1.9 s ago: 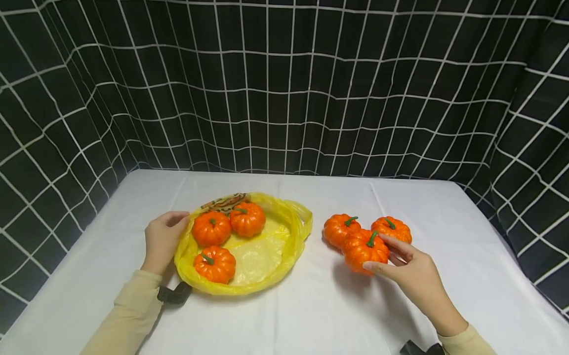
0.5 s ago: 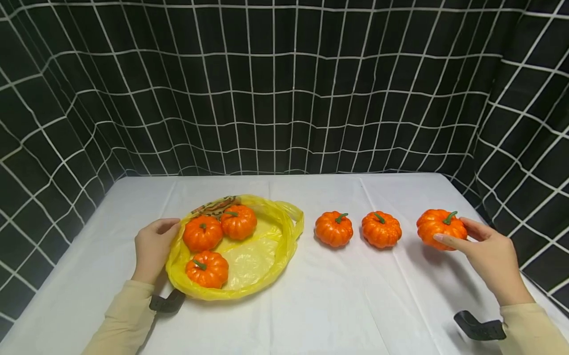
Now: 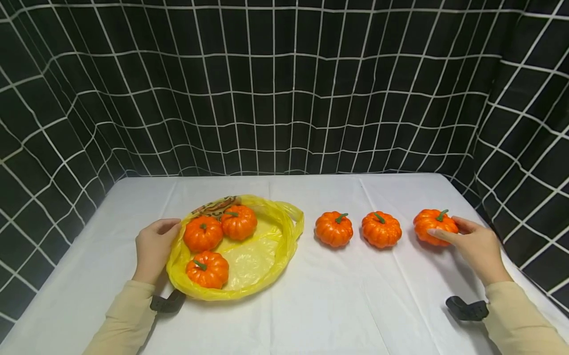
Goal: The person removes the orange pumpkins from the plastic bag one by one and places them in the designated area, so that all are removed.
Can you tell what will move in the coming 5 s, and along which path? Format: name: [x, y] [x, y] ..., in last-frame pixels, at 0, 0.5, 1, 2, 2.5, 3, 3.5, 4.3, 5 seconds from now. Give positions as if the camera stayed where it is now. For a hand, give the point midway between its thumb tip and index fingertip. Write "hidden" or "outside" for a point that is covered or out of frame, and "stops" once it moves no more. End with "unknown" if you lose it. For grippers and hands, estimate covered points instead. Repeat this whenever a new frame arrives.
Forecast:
right hand: [440, 217] [438, 219] [442, 219] [365, 216] [311, 233] [287, 239] [259, 244] [230, 254] [231, 253]

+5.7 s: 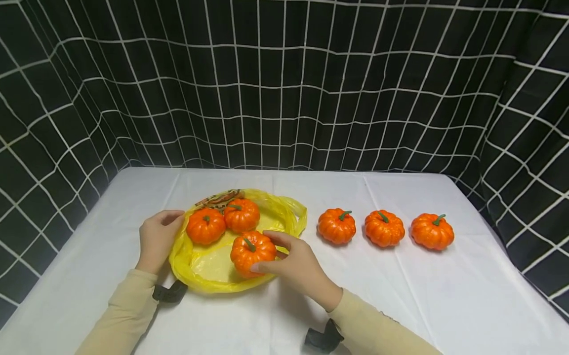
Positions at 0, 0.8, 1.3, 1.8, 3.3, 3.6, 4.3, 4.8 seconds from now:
small orange pumpkin: [252, 254] [323, 266] [344, 276] [352, 280] stops
right hand: [272, 242] [337, 251] [356, 262] [363, 265] [349, 242] [311, 230] [267, 210] [261, 209]

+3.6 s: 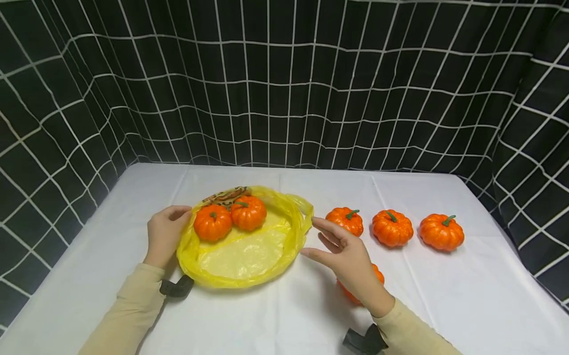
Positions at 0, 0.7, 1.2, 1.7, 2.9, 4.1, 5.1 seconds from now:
small orange pumpkin: [248, 213] [248, 213] [248, 213] [248, 211] [256, 213] [361, 230] [412, 268]
right hand: [317, 228] [273, 208] [267, 206] [264, 209] [280, 211] [379, 226] [424, 261]

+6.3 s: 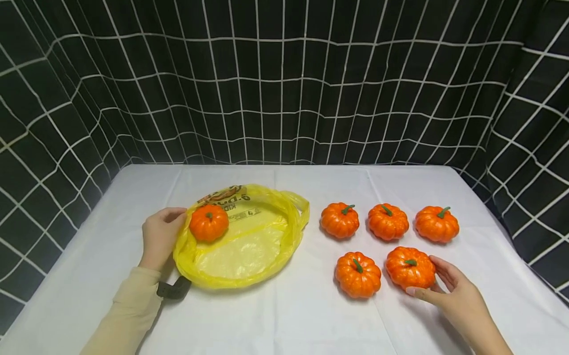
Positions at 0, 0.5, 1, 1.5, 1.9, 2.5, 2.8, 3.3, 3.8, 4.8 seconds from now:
small orange pumpkin: [209, 223] [209, 223] [209, 223] [209, 223] [209, 223] [210, 223] [210, 224] [210, 223] [220, 226] [267, 230]
right hand: [419, 261] [411, 242] [332, 230] [281, 227] [255, 220] [236, 213] [234, 212] [233, 214] [244, 218] [289, 221]

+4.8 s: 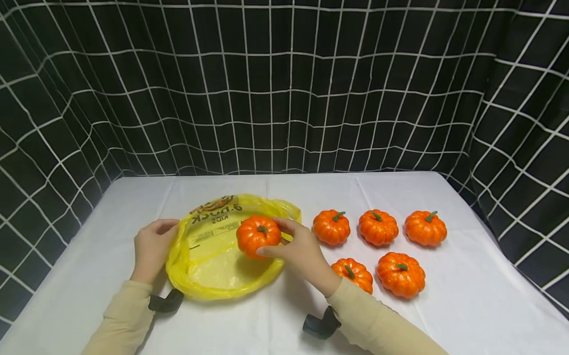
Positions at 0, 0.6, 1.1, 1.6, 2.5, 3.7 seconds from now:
small orange pumpkin: [259, 238] [298, 240] [343, 232] [381, 237] [449, 252] [457, 270]
right hand: [280, 229] [317, 231] [360, 225] [395, 229] [461, 241] [466, 260]

